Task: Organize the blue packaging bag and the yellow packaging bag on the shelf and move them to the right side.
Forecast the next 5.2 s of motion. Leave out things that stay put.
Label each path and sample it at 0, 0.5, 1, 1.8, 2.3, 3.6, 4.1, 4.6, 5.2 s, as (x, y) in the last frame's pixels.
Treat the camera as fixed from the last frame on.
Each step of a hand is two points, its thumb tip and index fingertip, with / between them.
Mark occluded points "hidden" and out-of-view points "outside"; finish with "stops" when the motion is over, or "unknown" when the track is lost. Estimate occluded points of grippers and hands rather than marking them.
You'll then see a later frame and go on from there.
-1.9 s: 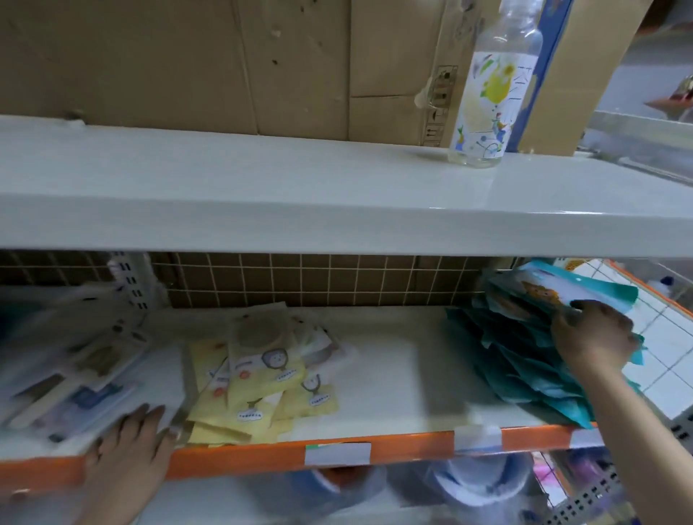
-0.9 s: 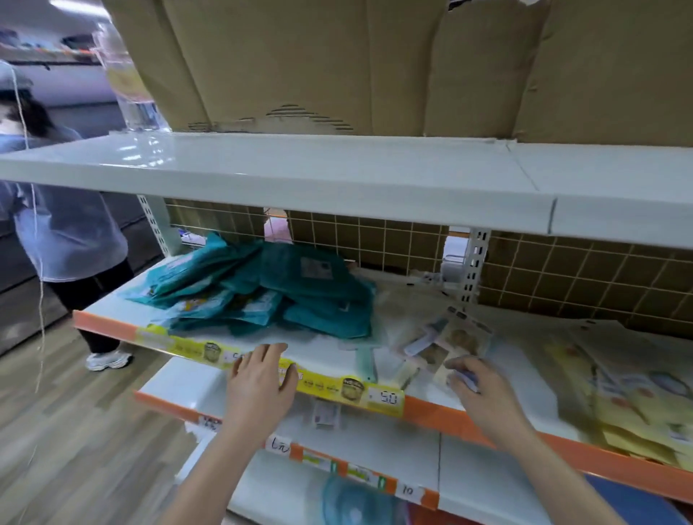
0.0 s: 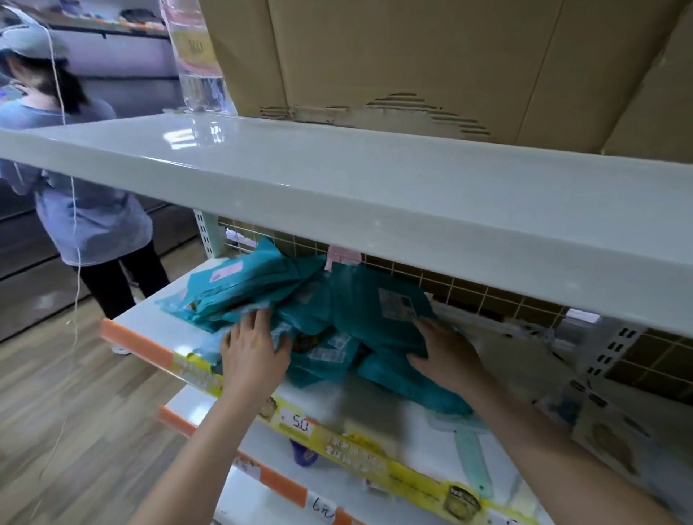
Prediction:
teal bag with white round mirror: (379, 307) (371, 306) (448, 326) (471, 411) outside hidden hidden outside hidden
teal bag with orange mirror: hidden hidden (366, 300) (347, 315) (445, 395) hidden hidden hidden hidden
left hand: (285, 329)/(268, 306) (301, 307)/(304, 292) (348, 320)/(358, 315) (312, 302)/(320, 294) (399, 375)/(403, 370) unknown
right hand: (405, 351)/(413, 310) (405, 349)/(400, 309) (465, 332)/(476, 328) (515, 451)/(517, 435) outside unknown

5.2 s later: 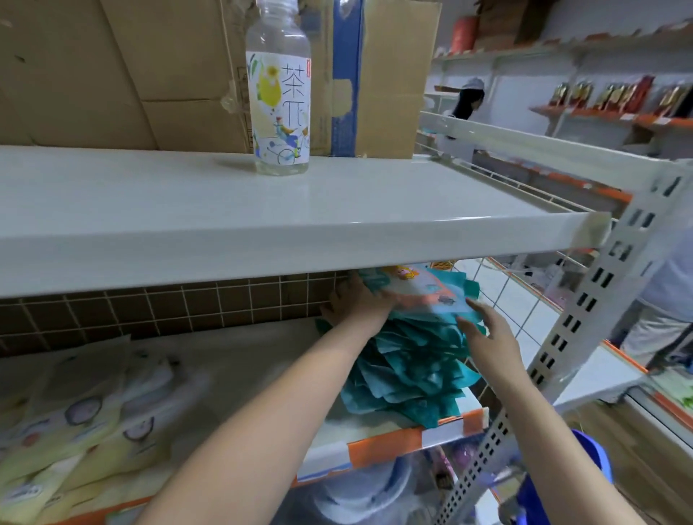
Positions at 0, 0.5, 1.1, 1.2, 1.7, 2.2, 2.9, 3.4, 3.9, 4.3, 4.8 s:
left hand: (391, 293)/(361, 278) (315, 308)/(316, 309) outside outside outside outside outside outside outside outside outside
right hand: (463, 314)/(466, 301) (420, 326)/(418, 315) (89, 423)/(74, 420) outside outside outside outside outside outside outside outside

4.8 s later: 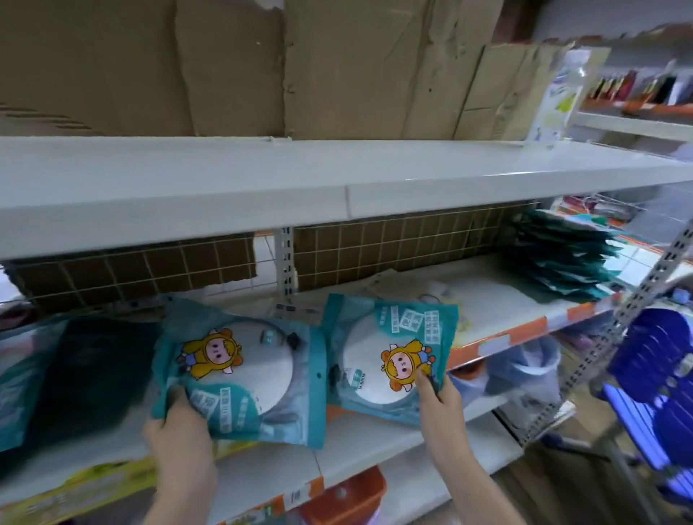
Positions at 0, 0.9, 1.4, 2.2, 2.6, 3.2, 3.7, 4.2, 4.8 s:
teal bag with white round mirror: (388, 357) (535, 311) (586, 240) (567, 220) hidden hidden hidden hidden hidden
teal bag with grey-blue mirror: (244, 373) (402, 311) (467, 284) (558, 246) (596, 213) (599, 214) (595, 213) hidden hidden
left hand: (178, 380)/(184, 373) (359, 305)/(349, 315) unknown
right hand: (415, 372)/(408, 367) (571, 324)/(564, 323) (613, 249)/(607, 257) (599, 222)/(591, 223) (618, 234)/(603, 231) (629, 247)/(620, 249) (556, 279)/(553, 281) (455, 315)/(452, 321) (331, 351)/(329, 359)

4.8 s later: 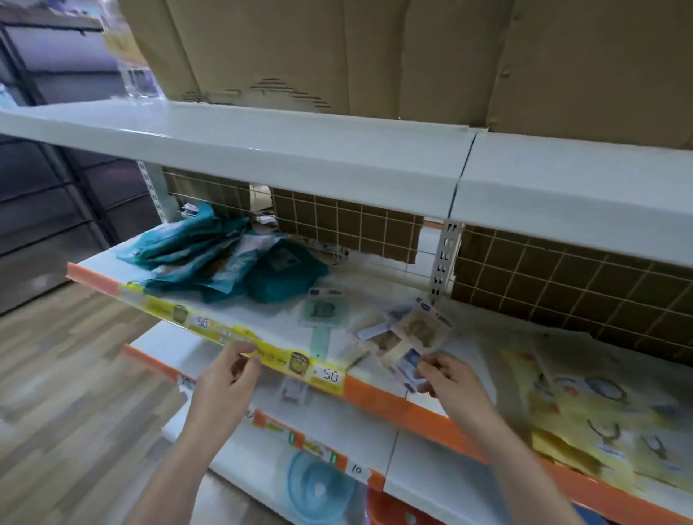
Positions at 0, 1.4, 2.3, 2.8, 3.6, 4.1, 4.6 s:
teal bag with orange round mirror: (244, 260) (235, 260) (272, 261) (286, 266) (367, 332) (571, 463) outside
teal bag with white barcode label: hidden hidden hidden (209, 251) (264, 282) (387, 312) (555, 354)
left hand: (254, 359)/(263, 348) (185, 292)/(190, 270) (200, 246)/(218, 237) (168, 238)/(179, 243) (236, 289)/(229, 277) unknown
right hand: (422, 364)/(414, 369) (228, 268)/(243, 274) (276, 274)/(286, 272) (292, 282)/(301, 280) (387, 367)/(388, 357) outside outside

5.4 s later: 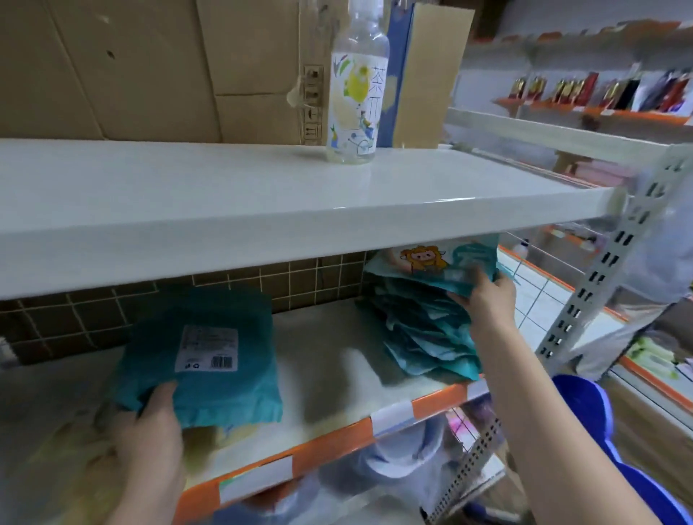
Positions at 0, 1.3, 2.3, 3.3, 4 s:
teal bag with white barcode label: (204, 355) (458, 265) hidden hidden hidden
left hand: (173, 371)/(146, 363) (477, 288)/(460, 252) outside unknown
right hand: (470, 262)/(468, 265) (521, 280)/(508, 274) (233, 426)/(225, 432) outside outside

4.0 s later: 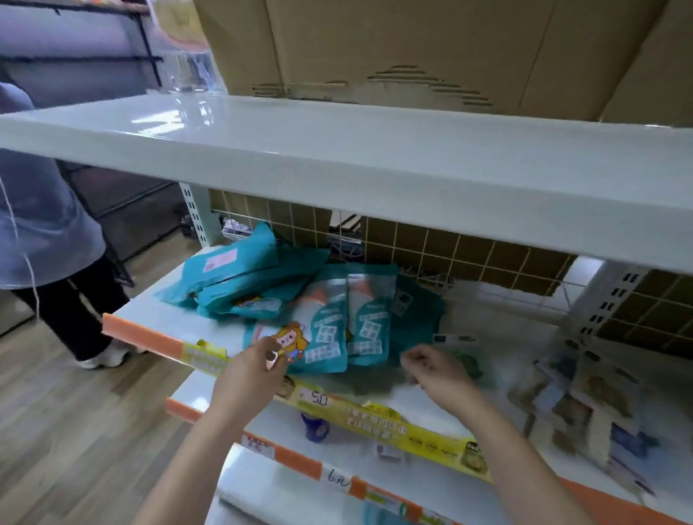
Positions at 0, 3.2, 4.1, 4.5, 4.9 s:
teal cartoon bag with orange mirror: (370, 314) outside hidden hidden hidden
teal cartoon bag with orange mirror: (306, 328) outside outside outside outside
left hand: (282, 349)/(281, 344) outside outside outside outside
right hand: (400, 357)/(401, 362) outside outside outside outside

